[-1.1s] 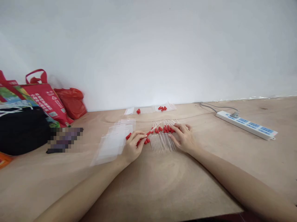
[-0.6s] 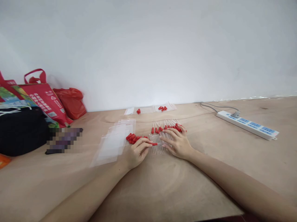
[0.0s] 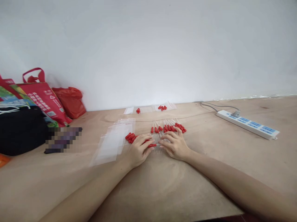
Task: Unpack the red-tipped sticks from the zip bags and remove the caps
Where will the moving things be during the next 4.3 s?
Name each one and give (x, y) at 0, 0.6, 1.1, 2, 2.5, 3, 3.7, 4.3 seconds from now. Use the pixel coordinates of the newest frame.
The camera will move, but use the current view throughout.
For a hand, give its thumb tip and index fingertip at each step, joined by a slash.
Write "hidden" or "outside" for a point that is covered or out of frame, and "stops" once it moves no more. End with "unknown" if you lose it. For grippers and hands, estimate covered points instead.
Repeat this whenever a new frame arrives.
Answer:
red cap: (153, 146) (154, 148) (153, 150) (124, 132) hidden hidden hidden hidden
clear stick: (159, 146) (159, 148) (159, 150) (166, 140) hidden hidden hidden hidden
red cap: (152, 130) (152, 130) (152, 130) (152, 130) (152, 130) (152, 130) (149, 138) (151, 147)
clear stick: (153, 124) (153, 124) (153, 124) (153, 124) (153, 124) (153, 124) (157, 135) (157, 146)
left hand: (153, 148)/(156, 143) (152, 148)/(154, 150) (151, 150)/(153, 153) (124, 133)/(122, 129) (125, 133)/(125, 131) (152, 128)/(148, 131) (147, 139)/(145, 141) (151, 150)/(152, 145)
right hand: (161, 146)/(158, 144) (162, 147)/(161, 147) (162, 149)/(162, 149) (167, 136)/(165, 136) (159, 145)/(161, 139) (174, 130)/(174, 132) (168, 139)/(166, 132) (160, 148)/(158, 146)

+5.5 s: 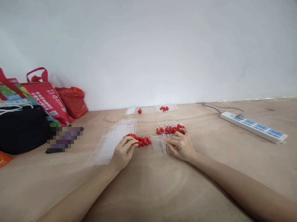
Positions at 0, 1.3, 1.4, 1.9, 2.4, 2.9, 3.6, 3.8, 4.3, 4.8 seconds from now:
red cap: (139, 143) (128, 133) (128, 133) hidden hidden hidden hidden hidden hidden hidden
red cap: hidden hidden hidden (161, 130) (158, 127) (154, 145) (149, 152) (143, 145) (125, 130) (130, 134)
clear stick: hidden hidden hidden hidden (162, 122) (163, 144) (160, 150) (169, 133) (176, 142) (177, 144)
left hand: (134, 143)/(137, 142) (128, 133)/(130, 131) (128, 133)/(130, 130) (163, 131)/(158, 132) (156, 130)/(155, 131) (151, 147)/(152, 145) (148, 150)/(148, 153) (141, 146)/(144, 144) (125, 133)/(125, 127) (129, 134)/(128, 129)
right hand: (168, 142)/(165, 140) (156, 151)/(159, 143) (161, 144)/(163, 140) (176, 132)/(176, 133) (175, 133)/(174, 129) (165, 145)/(162, 141) (169, 148)/(166, 147) (176, 135)/(173, 134) (179, 139)/(176, 140) (177, 139)/(176, 137)

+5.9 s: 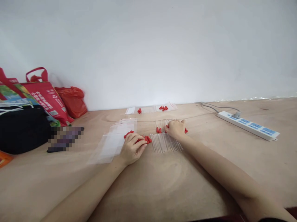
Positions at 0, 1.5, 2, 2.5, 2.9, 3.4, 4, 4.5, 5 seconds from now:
red cap: (167, 127) (163, 155) (173, 144) (186, 135) (185, 135) (185, 137) hidden hidden hidden
clear stick: hidden (158, 155) (150, 149) (152, 138) (156, 143) hidden hidden hidden hidden
red cap: hidden hidden hidden hidden hidden (182, 125) (168, 145) (164, 149) (163, 152)
clear stick: hidden hidden hidden hidden hidden hidden (158, 146) (158, 150) (158, 153)
left hand: (145, 144)/(147, 144) (155, 154)/(154, 157) (145, 149)/(146, 152) (148, 142)/(154, 137) (157, 145)/(159, 143) (160, 151)/(161, 142) (152, 151)/(155, 143) (157, 151)/(157, 151) (156, 152)/(157, 154)
right hand: (166, 126)/(170, 129) (170, 154)/(166, 156) (175, 145)/(173, 146) (186, 137)/(186, 137) (184, 133)/(186, 136) (178, 124)/(182, 128) (171, 146)/(172, 146) (166, 151)/(165, 148) (166, 152)/(166, 153)

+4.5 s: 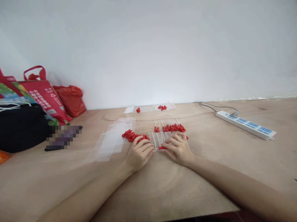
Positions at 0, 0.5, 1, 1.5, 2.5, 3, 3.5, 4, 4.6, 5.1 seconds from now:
red cap: (162, 148) (161, 151) (173, 134) (186, 131) hidden hidden hidden hidden hidden hidden
clear stick: (156, 149) (155, 152) (147, 142) (148, 134) hidden hidden hidden hidden hidden hidden
red cap: hidden hidden hidden hidden hidden (179, 126) (164, 143) (162, 149) (176, 138) (181, 132)
clear stick: hidden hidden hidden hidden hidden hidden (157, 144) (157, 150) (147, 144) (154, 133)
left hand: (154, 150)/(155, 150) (154, 151)/(154, 153) (141, 144)/(143, 143) (144, 139)/(150, 134) (150, 148)/(155, 142) (149, 146)/(154, 145) (154, 147)/(157, 140) (155, 149)/(154, 150) (144, 144)/(145, 145) (150, 136)/(155, 133)
right hand: (163, 149)/(162, 146) (164, 151)/(163, 151) (176, 136)/(173, 136) (185, 130)/(187, 132) (180, 129)/(182, 130) (178, 124)/(179, 127) (169, 144)/(166, 144) (164, 150)/(163, 149) (176, 139)/(175, 139) (180, 132)/(180, 132)

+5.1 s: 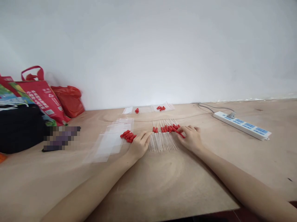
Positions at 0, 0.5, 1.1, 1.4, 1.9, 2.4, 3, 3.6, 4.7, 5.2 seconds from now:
clear stick: (152, 134) (157, 142) hidden hidden hidden hidden hidden hidden hidden hidden
red cap: hidden hidden (175, 129) (171, 128) (157, 131) (154, 138) (156, 139) (176, 126) hidden hidden
clear stick: hidden hidden hidden hidden (150, 131) (151, 138) (152, 139) (145, 131) (154, 142) hidden
left hand: (149, 137)/(153, 134) (158, 144)/(158, 144) (161, 152)/(160, 141) (161, 151)/(160, 141) (149, 135)/(151, 127) (149, 137)/(152, 138) (150, 138)/(153, 140) (142, 134)/(147, 128) (161, 149)/(159, 140) (159, 156)/(158, 139)
right hand: (178, 133)/(178, 133) (175, 135)/(177, 136) (172, 131)/(173, 129) (169, 128)/(170, 129) (160, 132)/(157, 130) (155, 138)/(154, 137) (156, 139)/(158, 141) (177, 126)/(174, 126) (172, 132)/(174, 135) (172, 130)/(175, 131)

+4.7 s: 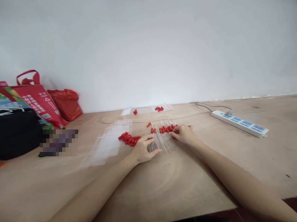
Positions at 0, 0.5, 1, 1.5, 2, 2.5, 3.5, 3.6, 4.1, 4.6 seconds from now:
red cap: hidden (173, 128) (171, 128) (157, 135) (155, 140) (157, 142) (175, 134) (175, 135) hidden hidden
clear stick: hidden hidden hidden (150, 136) (152, 141) (151, 142) (155, 140) (156, 142) hidden hidden
left hand: (160, 150)/(157, 141) (158, 158)/(157, 140) (152, 152)/(153, 142) (147, 139)/(150, 133) (150, 141)/(153, 140) (147, 141)/(150, 143) (154, 139)/(157, 139) (156, 140)/(159, 141) (159, 149)/(159, 142) (143, 143)/(145, 143)
right hand: (170, 132)/(173, 135) (171, 130)/(173, 131) (171, 127)/(173, 129) (160, 136)/(159, 136) (156, 141)/(155, 139) (161, 140)/(159, 142) (176, 133)/(179, 134) (175, 133)/(179, 134) (174, 128)/(176, 129) (173, 127)/(176, 130)

